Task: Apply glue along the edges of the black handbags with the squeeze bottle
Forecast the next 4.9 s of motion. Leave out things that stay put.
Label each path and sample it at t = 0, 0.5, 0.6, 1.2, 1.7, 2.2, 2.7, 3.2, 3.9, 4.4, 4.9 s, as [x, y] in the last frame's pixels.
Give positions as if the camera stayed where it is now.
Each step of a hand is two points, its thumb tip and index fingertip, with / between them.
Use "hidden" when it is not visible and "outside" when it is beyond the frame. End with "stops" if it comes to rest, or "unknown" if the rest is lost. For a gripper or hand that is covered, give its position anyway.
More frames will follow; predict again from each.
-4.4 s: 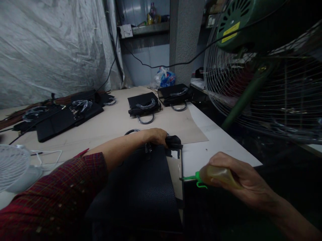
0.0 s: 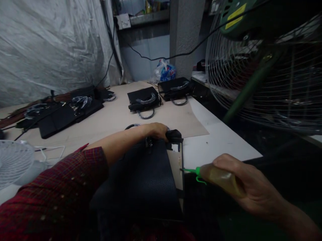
amber glue squeeze bottle with green nozzle: [219, 177] [226, 189] [226, 185] [223, 187] [223, 186] [216, 160] [214, 158] [228, 160] [221, 156] [211, 173] [208, 170]
black handbag with plastic-wrapped handles: [142, 177] [142, 177] [141, 177] [141, 178] [141, 178] [143, 178] [142, 178] [141, 173] [144, 159] stops
left hand: [168, 144]/[164, 138] [167, 144]/[165, 140] [167, 144]/[165, 139] [167, 144]/[165, 139] [167, 144]/[165, 139] [167, 143]/[164, 138] [168, 144]/[164, 139] [165, 137]/[161, 131] [158, 126]/[158, 125] [158, 126]/[158, 122] [158, 126]/[158, 122]
right hand: [218, 178]/[210, 171] [225, 188]/[215, 176] [226, 186]/[218, 175] [222, 187]/[213, 176] [220, 190]/[212, 176] [211, 162]/[212, 152] [211, 160]/[213, 149] [221, 163]/[225, 147] [215, 160]/[215, 148] [206, 172]/[203, 162] [203, 170]/[202, 162]

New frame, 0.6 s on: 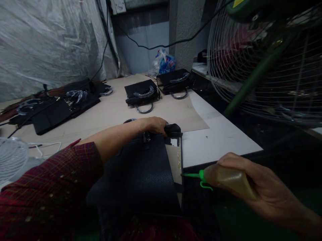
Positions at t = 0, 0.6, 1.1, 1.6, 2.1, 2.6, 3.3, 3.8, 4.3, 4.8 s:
amber glue squeeze bottle with green nozzle: [226, 179] [224, 181] [224, 181] [217, 154] [215, 152] [229, 154] [222, 150] [212, 167] [208, 164] [209, 161]
black handbag with plastic-wrapped handles: [140, 172] [140, 173] [140, 173] [142, 173] [141, 173] [140, 168] [142, 154] stops
left hand: [166, 138]/[164, 134] [166, 139]/[164, 133] [166, 139]/[164, 133] [166, 138]/[162, 133] [167, 138]/[163, 133] [164, 132]/[160, 126] [156, 120]/[156, 119] [156, 120]/[156, 116] stops
right hand: [226, 181]/[219, 170] [222, 181]/[213, 170] [220, 184]/[212, 171] [212, 156]/[212, 146] [211, 154]/[214, 143] [222, 157]/[227, 141] [216, 154]/[216, 142] [205, 166]/[203, 156] [203, 164]/[202, 157] [201, 162]/[204, 153]

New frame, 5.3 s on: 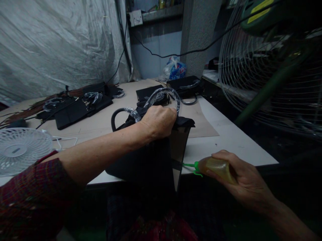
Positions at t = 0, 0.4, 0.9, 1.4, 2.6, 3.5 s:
amber glue squeeze bottle with green nozzle: [216, 169] [219, 178] [219, 179] [221, 181] [220, 189] [217, 169]
black handbag with plastic-wrapped handles: [151, 154] [152, 156] [152, 156] [152, 156] [152, 156] [144, 146]
left hand: [167, 123]/[169, 119] [168, 123]/[169, 120] [167, 123]/[169, 119] [167, 122]/[169, 119] [166, 122]/[169, 118] [148, 126]/[151, 119]
right hand: [211, 171]/[212, 162] [212, 175]/[209, 166] [215, 180]/[212, 169] [216, 181]/[216, 170] [220, 195]/[211, 183] [215, 168]/[209, 160]

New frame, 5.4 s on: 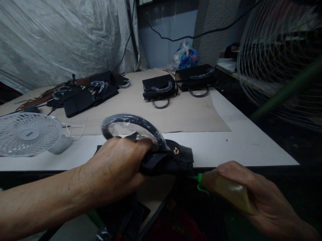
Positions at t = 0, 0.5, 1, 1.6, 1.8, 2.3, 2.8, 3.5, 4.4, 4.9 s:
amber glue squeeze bottle with green nozzle: [227, 189] [224, 173] [226, 176] [223, 163] [222, 161] [226, 157] [222, 158] [223, 160] [221, 153] [222, 157]
black handbag with plastic-wrapped handles: [151, 171] hidden hidden [152, 164] [155, 158] [157, 154] [156, 154] [157, 152] stops
right hand: [225, 185]/[217, 172] [222, 177]/[220, 166] [222, 175]/[220, 163] [218, 165]/[220, 154] [217, 162]/[217, 150] [217, 156]/[221, 144] [217, 161]/[218, 150] [215, 159]/[216, 149] [217, 152]/[219, 143] [216, 156]/[218, 148]

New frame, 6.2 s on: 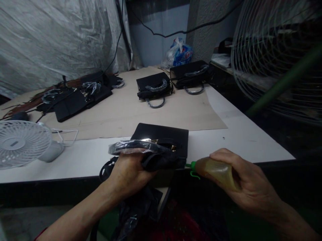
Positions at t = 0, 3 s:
black handbag with plastic-wrapped handles: [153, 156] [160, 154]

